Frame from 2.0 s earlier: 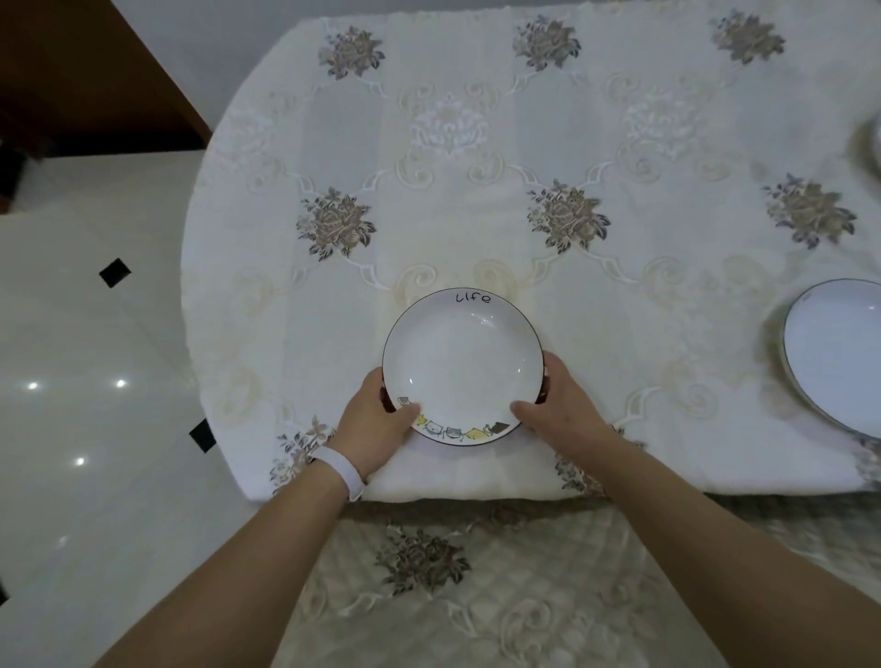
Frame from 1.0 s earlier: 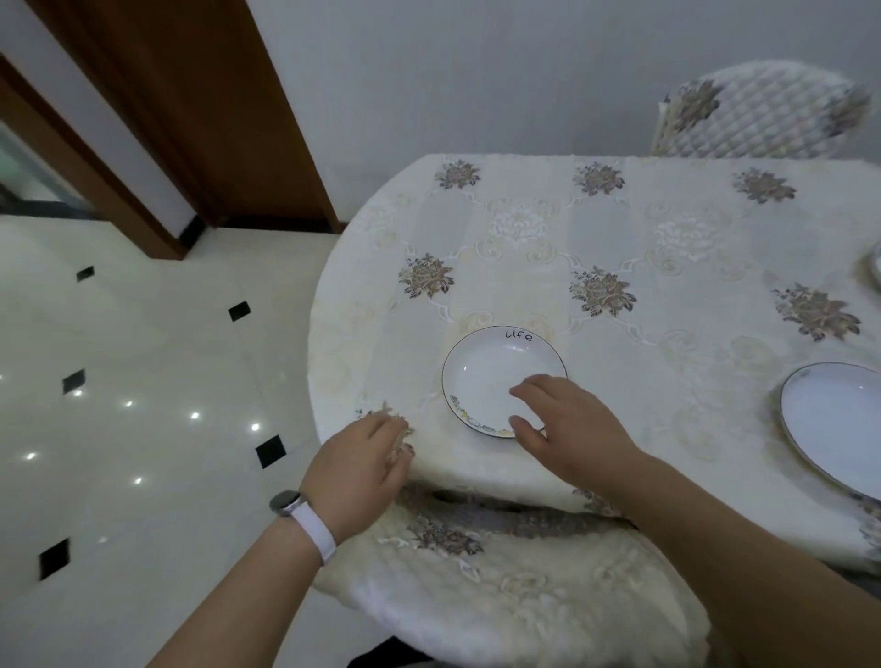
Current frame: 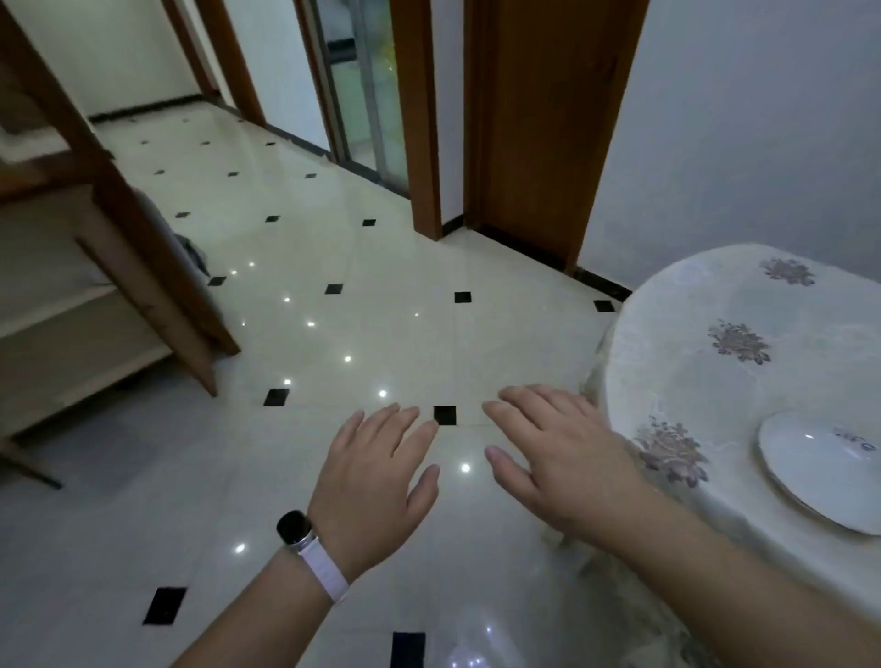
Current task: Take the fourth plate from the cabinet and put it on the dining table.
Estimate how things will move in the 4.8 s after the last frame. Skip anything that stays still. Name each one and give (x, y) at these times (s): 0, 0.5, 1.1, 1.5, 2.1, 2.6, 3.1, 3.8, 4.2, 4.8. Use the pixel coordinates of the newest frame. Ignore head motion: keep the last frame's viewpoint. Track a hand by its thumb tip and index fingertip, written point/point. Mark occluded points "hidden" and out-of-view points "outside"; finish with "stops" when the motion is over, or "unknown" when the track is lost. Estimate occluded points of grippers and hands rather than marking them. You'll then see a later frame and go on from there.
left hand: (429, 469)/(425, 432) (145, 512)/(141, 479) (144, 371)/(132, 358) (106, 328)/(92, 329) outside outside outside outside outside outside
right hand: (495, 449)/(496, 415) (240, 465)/(252, 430) (219, 336)/(218, 325) (173, 294)/(173, 291) (2, 302)/(17, 297) outside outside outside outside outside

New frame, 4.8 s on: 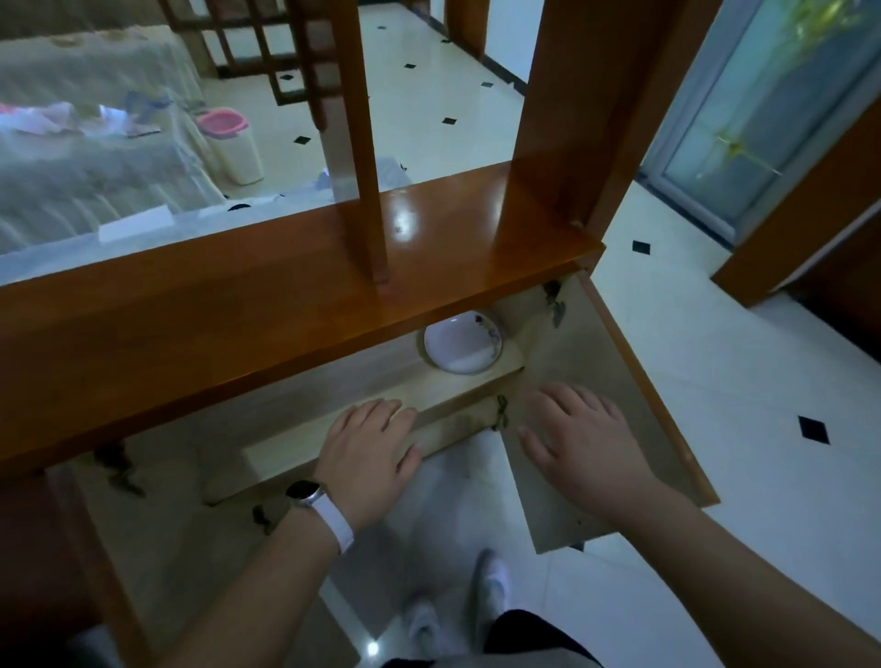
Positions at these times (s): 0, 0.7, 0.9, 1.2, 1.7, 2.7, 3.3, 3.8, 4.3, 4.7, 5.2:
white plate with cartoon rim: (463, 342) (463, 342) (463, 342) (463, 342) (466, 340) (470, 369) (487, 409) (613, 420) outside outside hidden
left hand: (414, 445)/(409, 421) (430, 391)/(431, 389) (433, 390)/(435, 390) (440, 382)/(441, 384) (438, 362)/(438, 358) (440, 398)/(432, 382) (443, 452)/(428, 418) (535, 462)/(538, 392) outside outside unknown
right hand: (525, 429)/(534, 409) (515, 384)/(518, 379) (502, 381)/(505, 382) (494, 375)/(494, 377) (485, 356)/(489, 350) (502, 394)/(491, 372) (534, 450)/(538, 411) (665, 497)/(681, 428) outside unknown

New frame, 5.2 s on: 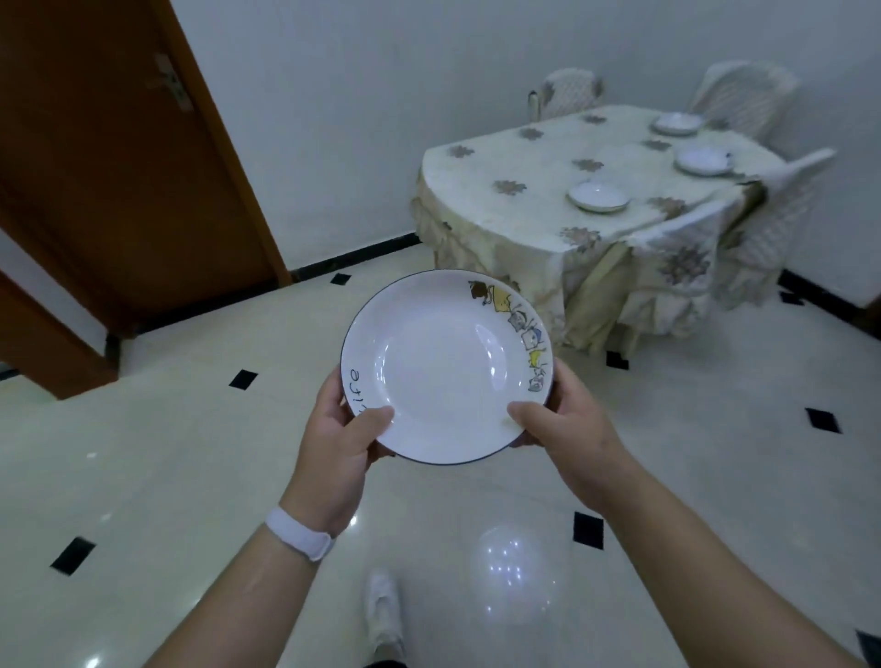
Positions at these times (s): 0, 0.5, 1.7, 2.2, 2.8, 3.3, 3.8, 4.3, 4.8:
white plate with cartoon rim: (446, 366) (386, 243) (401, 133) (426, 115) (429, 89) (440, 92) (469, 140) (481, 166) (480, 165)
left hand: (391, 415)/(381, 358) (353, 284)/(350, 243) (378, 161)/(378, 138) (401, 137)/(405, 120) (414, 111)/(421, 92) (427, 113)/(438, 97) (451, 157)/(463, 138) (458, 179)/(471, 164) (460, 168)/(468, 167)
right hand: (512, 411)/(504, 367) (436, 286)/(439, 258) (429, 166)/(428, 146) (451, 150)/(452, 130) (443, 120)/(452, 112) (450, 121)/(460, 116) (473, 172)/(487, 167) (481, 193)/(500, 196) (487, 187)/(499, 192)

